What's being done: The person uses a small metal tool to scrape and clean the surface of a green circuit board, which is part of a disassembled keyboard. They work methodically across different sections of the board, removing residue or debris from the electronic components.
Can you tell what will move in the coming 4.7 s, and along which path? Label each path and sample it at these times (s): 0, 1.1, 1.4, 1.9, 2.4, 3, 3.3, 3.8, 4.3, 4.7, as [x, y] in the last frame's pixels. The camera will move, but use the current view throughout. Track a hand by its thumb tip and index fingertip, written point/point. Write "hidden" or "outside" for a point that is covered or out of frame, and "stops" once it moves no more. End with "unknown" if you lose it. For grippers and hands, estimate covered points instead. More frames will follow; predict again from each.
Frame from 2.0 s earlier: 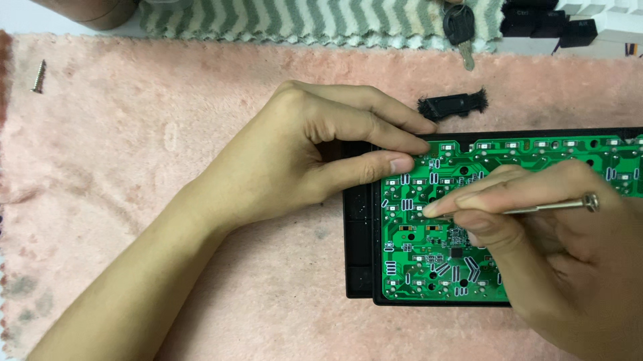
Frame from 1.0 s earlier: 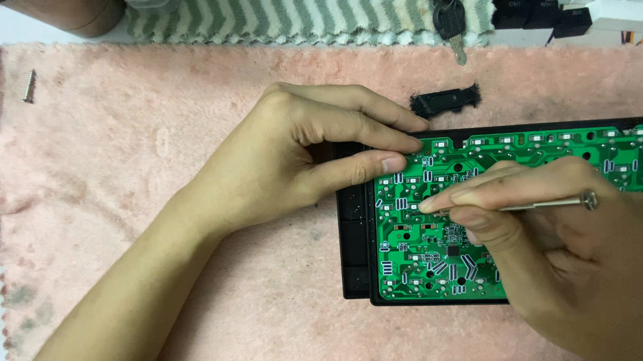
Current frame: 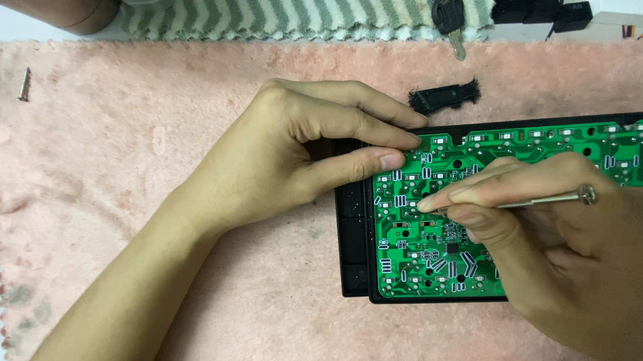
small silver precision screwdriver: [516, 204] [512, 202] [577, 180] [530, 167] [589, 100] hidden hidden hidden hidden [409, 274]
small black double-ended brush: [444, 96] [444, 96] [444, 96] [444, 96] [444, 96] [459, 59] [430, 161] [396, 167] [430, 193] [359, 225]
left hand: [397, 164]/[420, 149] [399, 165]/[422, 147] [401, 163]/[424, 145] [389, 126]/[430, 84] [372, 103]/[414, 77] [331, 56]/[383, 24] [305, 20]/[379, 9] [308, 25]/[378, 14] [321, 46]/[376, 23] [383, 162]/[397, 105]
right hand: [458, 194]/[445, 198] [452, 195]/[437, 195] [510, 169]/[477, 195] [529, 177]/[542, 159] [557, 102]/[535, 69] [480, 82]/[487, 55] [454, 166]/[442, 148] [431, 162]/[408, 155] [466, 178]/[442, 181] [403, 232]/[370, 225]

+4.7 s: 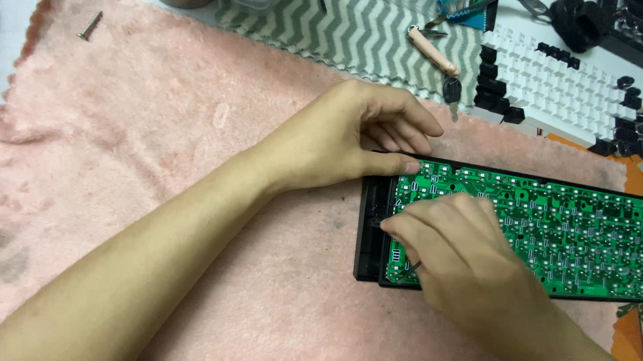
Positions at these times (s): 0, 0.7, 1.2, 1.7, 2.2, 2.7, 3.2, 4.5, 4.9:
small silver precision screwdriver: [417, 265] hidden hidden [518, 201] [503, 213] [529, 246] [461, 258] [426, 242] [423, 242]
small black double-ended brush: [380, 224] [415, 223] [462, 136] [457, 132] stops
left hand: [420, 175]/[439, 138] [424, 176]/[444, 145] [429, 172]/[446, 145] [439, 216]/[483, 150] [430, 213]/[479, 155] [421, 220]/[474, 157] [444, 239]/[462, 153] [441, 233]/[458, 157] [440, 233]/[458, 157]
right hand: [415, 233]/[390, 225] [455, 220]/[414, 230] [468, 143]/[474, 117] [517, 206]/[492, 172] [492, 213]/[496, 194] [484, 228]/[477, 204] [443, 248]/[432, 230] [435, 256]/[425, 236] [431, 263]/[421, 236]

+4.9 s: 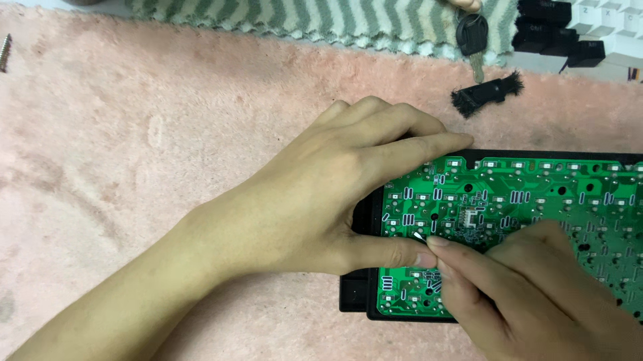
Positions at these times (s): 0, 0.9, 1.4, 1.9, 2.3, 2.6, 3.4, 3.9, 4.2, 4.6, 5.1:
left hand: [439, 264]/[472, 144] [392, 316]/[459, 149] [389, 319]/[458, 152] [386, 321]/[458, 158] [385, 323]/[457, 158] [387, 323]/[458, 155] [386, 322]/[457, 157] [384, 324]/[457, 159] [382, 322]/[455, 157] stops
right hand: [450, 276]/[433, 243] [450, 273]/[434, 240] [453, 278]/[438, 247] [466, 259]/[449, 261] [452, 259]/[458, 270] [478, 266]/[453, 263] [455, 271]/[436, 245] [465, 262]/[443, 251] [452, 263]/[441, 244] [452, 268]/[440, 244] [449, 271]/[435, 250]

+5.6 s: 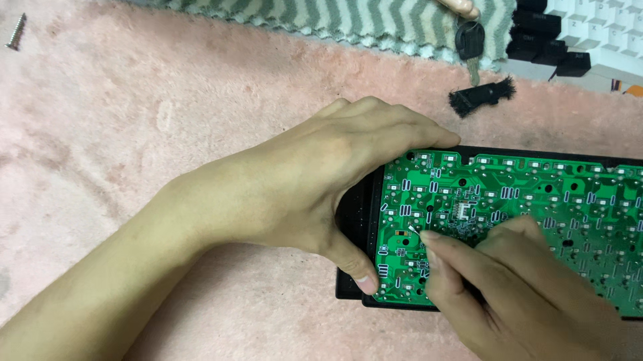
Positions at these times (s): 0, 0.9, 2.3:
right hand: [439, 261]/[429, 241] [452, 261]/[438, 246] [482, 252]/[451, 266]

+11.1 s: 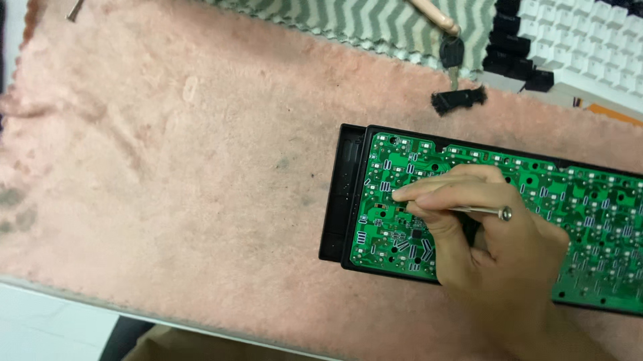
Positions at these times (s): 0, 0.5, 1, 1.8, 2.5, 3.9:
small silver precision screwdriver: [464, 209] [464, 213] [459, 220] [454, 234] [468, 214] [428, 239]
right hand: [422, 189]/[422, 199] [423, 194]/[422, 200] [420, 196]/[420, 208] [415, 215]/[403, 211] [416, 196]/[423, 207] [404, 225]/[407, 225]

